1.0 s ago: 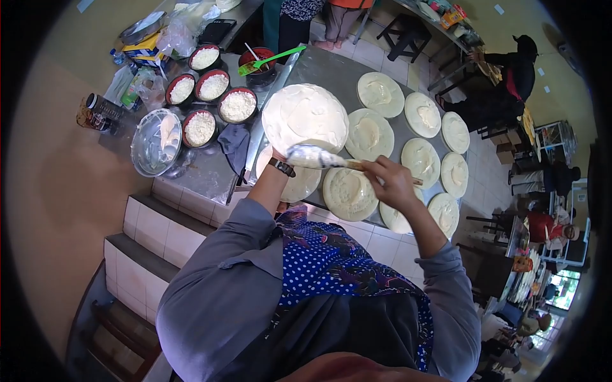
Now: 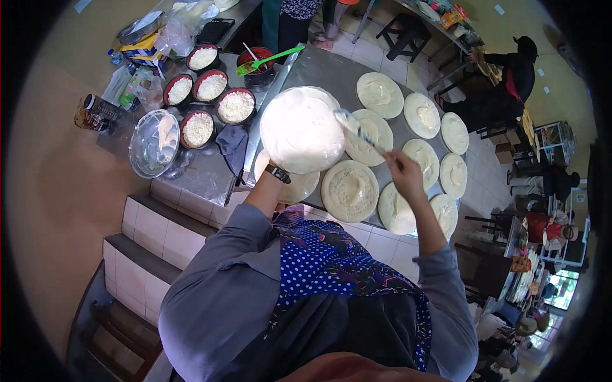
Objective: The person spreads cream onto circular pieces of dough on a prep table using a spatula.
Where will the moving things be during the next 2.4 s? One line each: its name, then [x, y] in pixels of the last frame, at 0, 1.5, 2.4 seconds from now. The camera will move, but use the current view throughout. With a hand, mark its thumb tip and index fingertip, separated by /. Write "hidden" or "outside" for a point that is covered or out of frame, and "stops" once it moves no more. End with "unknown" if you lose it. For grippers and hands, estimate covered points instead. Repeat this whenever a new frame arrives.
wooden-handled spatula with cream: [367, 139] [325, 141] [363, 117]
right hand: [388, 160]/[388, 157] [340, 162]/[338, 158] [381, 135]/[382, 128]

